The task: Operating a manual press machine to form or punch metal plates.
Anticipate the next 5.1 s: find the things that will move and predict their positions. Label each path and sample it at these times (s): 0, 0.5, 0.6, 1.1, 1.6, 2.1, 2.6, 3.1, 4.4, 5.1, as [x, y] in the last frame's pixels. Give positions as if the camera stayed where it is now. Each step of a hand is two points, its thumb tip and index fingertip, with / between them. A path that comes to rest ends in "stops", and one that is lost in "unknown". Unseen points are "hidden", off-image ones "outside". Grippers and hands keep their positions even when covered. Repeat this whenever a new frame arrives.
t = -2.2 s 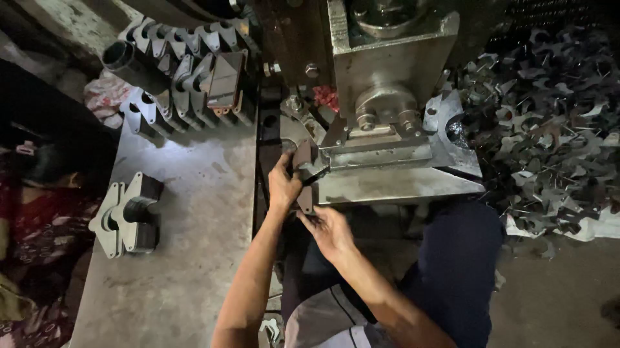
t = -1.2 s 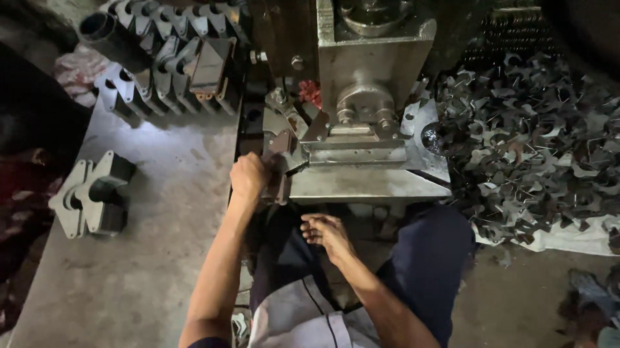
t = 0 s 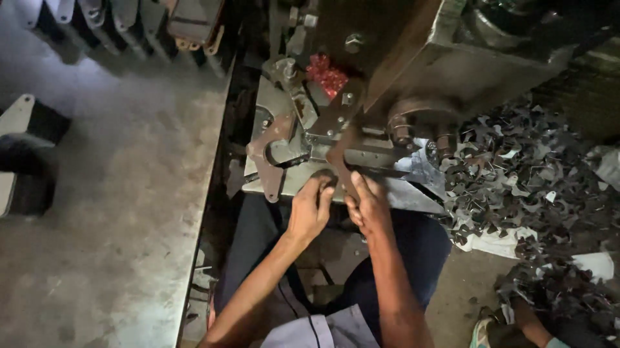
rusty notched metal plate: [341, 158] [339, 147] [339, 146] [340, 143] [357, 136] [353, 142] [396, 145] [403, 132] [346, 153] [342, 136]
left hand: [329, 186]/[328, 177] [337, 190]/[336, 188] [335, 184]/[335, 180] [337, 184]/[335, 181] [344, 167]/[341, 142] [346, 135]/[353, 138] [362, 172]/[363, 170] [352, 171]/[354, 169] [336, 135]/[332, 152] [328, 181]/[326, 181]
right hand: [355, 173]/[345, 181] [354, 163]/[345, 178] [352, 164]/[344, 178] [353, 160]/[343, 174] [404, 156]/[369, 160] [387, 163]/[381, 164] [389, 162]/[379, 151] [387, 161]/[376, 151] [373, 170]/[357, 178] [352, 162]/[343, 177]

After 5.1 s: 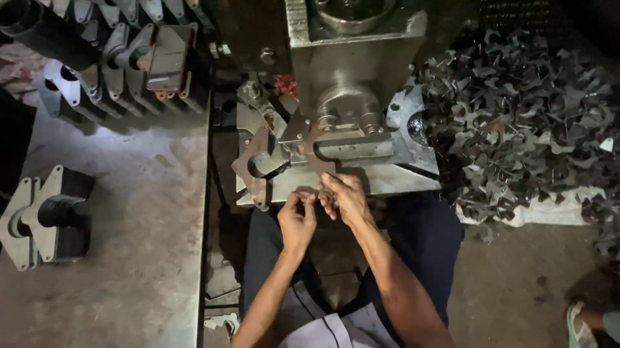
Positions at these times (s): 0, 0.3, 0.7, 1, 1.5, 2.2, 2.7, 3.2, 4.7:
rusty notched metal plate: [311, 152] [317, 154] [311, 158] [330, 158] [347, 146] [357, 137] hidden hidden hidden
rusty notched metal plate: hidden hidden hidden hidden hidden hidden hidden [225, 173] [300, 170]
left hand: [309, 195]/[308, 195] [312, 195]/[305, 186] [297, 148]/[298, 154] [316, 169]/[323, 160] [322, 188]/[325, 185] [233, 178]/[219, 190] [227, 170]/[218, 175] [221, 170]/[221, 178] [299, 196]/[296, 193]
right hand: [326, 173]/[323, 188] [343, 161]/[321, 184] [359, 157]/[343, 147] [338, 185]/[329, 185] [344, 173]/[330, 169] [342, 153]/[354, 131] [483, 141]/[472, 135] [291, 214]/[293, 218] [313, 183]/[311, 198]

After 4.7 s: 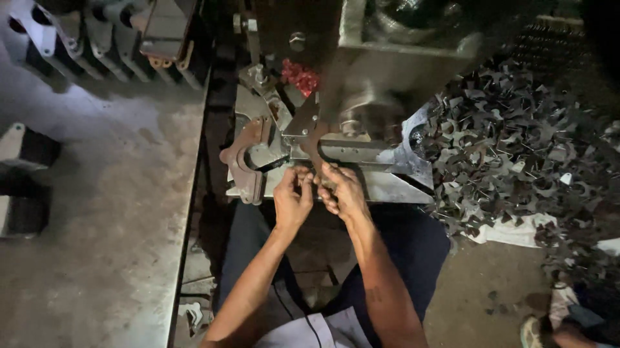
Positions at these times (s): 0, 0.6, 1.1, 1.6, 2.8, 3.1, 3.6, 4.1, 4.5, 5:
rusty notched metal plate: [313, 148] [324, 144] [349, 145] [345, 144] hidden hidden hidden hidden hidden hidden
rusty notched metal plate: [238, 158] [238, 158] [238, 158] [238, 158] [277, 155] [317, 165] [332, 173] [336, 181] [339, 179] [330, 183]
left hand: [309, 175]/[306, 173] [305, 144]/[308, 138] [315, 165]/[320, 160] [315, 166]/[318, 162] [257, 164]/[250, 162] [317, 170]/[303, 165] [332, 185]/[324, 184] [340, 188]/[331, 179] [340, 192]/[334, 186] [325, 192]/[319, 180]
right hand: [326, 163]/[320, 179] [359, 152]/[340, 146] [349, 156]/[339, 146] [353, 162]/[336, 150] [406, 160]/[396, 161] [362, 186]/[345, 196] [360, 187]/[358, 206] [360, 181]/[356, 199] [366, 184]/[352, 191] [343, 197]/[341, 210]

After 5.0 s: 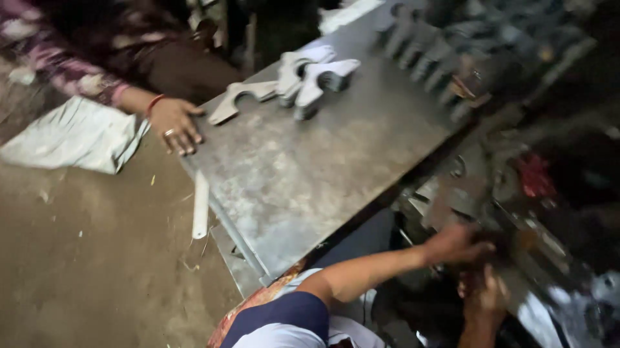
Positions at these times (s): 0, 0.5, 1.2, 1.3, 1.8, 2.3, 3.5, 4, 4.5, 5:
rusty notched metal plate: [509, 246] [520, 221] [531, 208] [539, 213] [547, 223] [561, 255] [608, 264] outside outside hidden
rusty notched metal plate: [448, 193] [448, 193] [448, 193] [448, 193] [448, 193] [448, 193] [448, 193] [448, 193] [429, 153] [479, 219]
left hand: [490, 248]/[489, 233] [467, 208]/[457, 209] [484, 226]/[480, 225] [491, 231]/[490, 228] [501, 243]/[498, 237] [516, 246]/[557, 228] [514, 230]/[517, 232] [502, 209]/[508, 205] [437, 156]/[417, 153] [493, 211]/[469, 218]
right hand: [492, 265]/[475, 272] [507, 244]/[488, 243] [514, 230]/[494, 237] [521, 236]/[503, 242] [528, 245]/[512, 245] [588, 293]/[554, 272] [561, 252]/[567, 247] [561, 255]/[564, 246] [578, 270]/[609, 257] [607, 312]/[570, 278]

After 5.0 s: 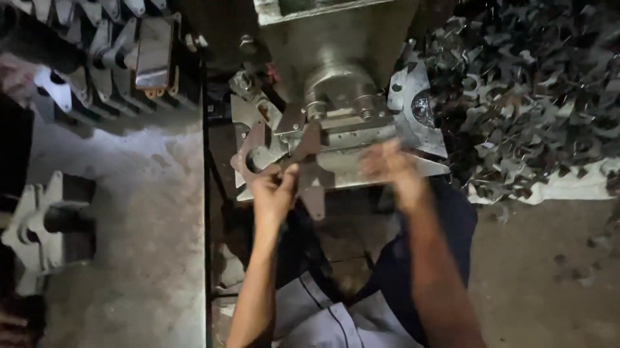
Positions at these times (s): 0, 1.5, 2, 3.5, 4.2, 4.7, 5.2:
rusty notched metal plate: [308, 171] [306, 146] [336, 140] [445, 107] hidden hidden hidden
rusty notched metal plate: [244, 159] [244, 159] [244, 159] [219, 146] [285, 149] [287, 148] [289, 146]
left hand: [294, 167]/[291, 185] [299, 145]/[297, 144] [310, 161]/[311, 160] [226, 146]/[215, 154] [287, 159]/[280, 164] [236, 160]/[227, 164] [221, 161]/[210, 175]
right hand: [394, 156]/[370, 154] [351, 132]/[332, 127] [339, 154]/[326, 144] [474, 96]/[441, 102] [310, 180]/[303, 178] [309, 164]/[308, 177] [311, 162]/[308, 172]

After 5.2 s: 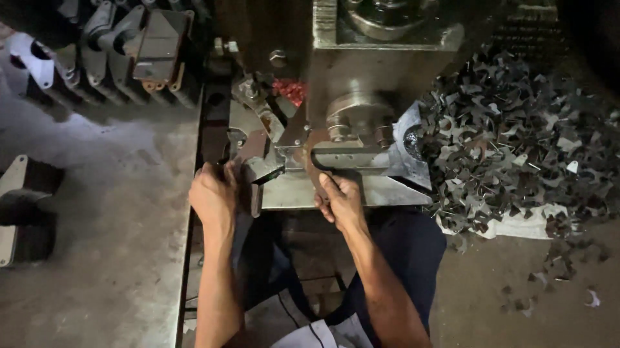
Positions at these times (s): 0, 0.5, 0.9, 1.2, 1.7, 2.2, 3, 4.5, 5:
rusty notched metal plate: [310, 157] [321, 161] [327, 147] [323, 160] [361, 141] [364, 140] [438, 155] hidden hidden
rusty notched metal plate: hidden [244, 162] [244, 162] [244, 162] [244, 162] [244, 162] [248, 161] [318, 165] [334, 169]
left hand: [230, 162]/[215, 175] [303, 185]/[296, 172] [305, 154]/[309, 140] [318, 166]/[323, 160] [332, 176]/[333, 170] [312, 170]/[312, 161] [250, 163]/[236, 157] [311, 166]/[313, 158] [323, 184]/[325, 181]
right hand: [323, 175]/[317, 185] [345, 160]/[318, 177] [369, 150]/[352, 141] [347, 179]/[339, 182] [351, 165]/[341, 159] [350, 156]/[344, 141] [439, 153]/[432, 150] [357, 164]/[338, 158] [341, 179]/[332, 168]

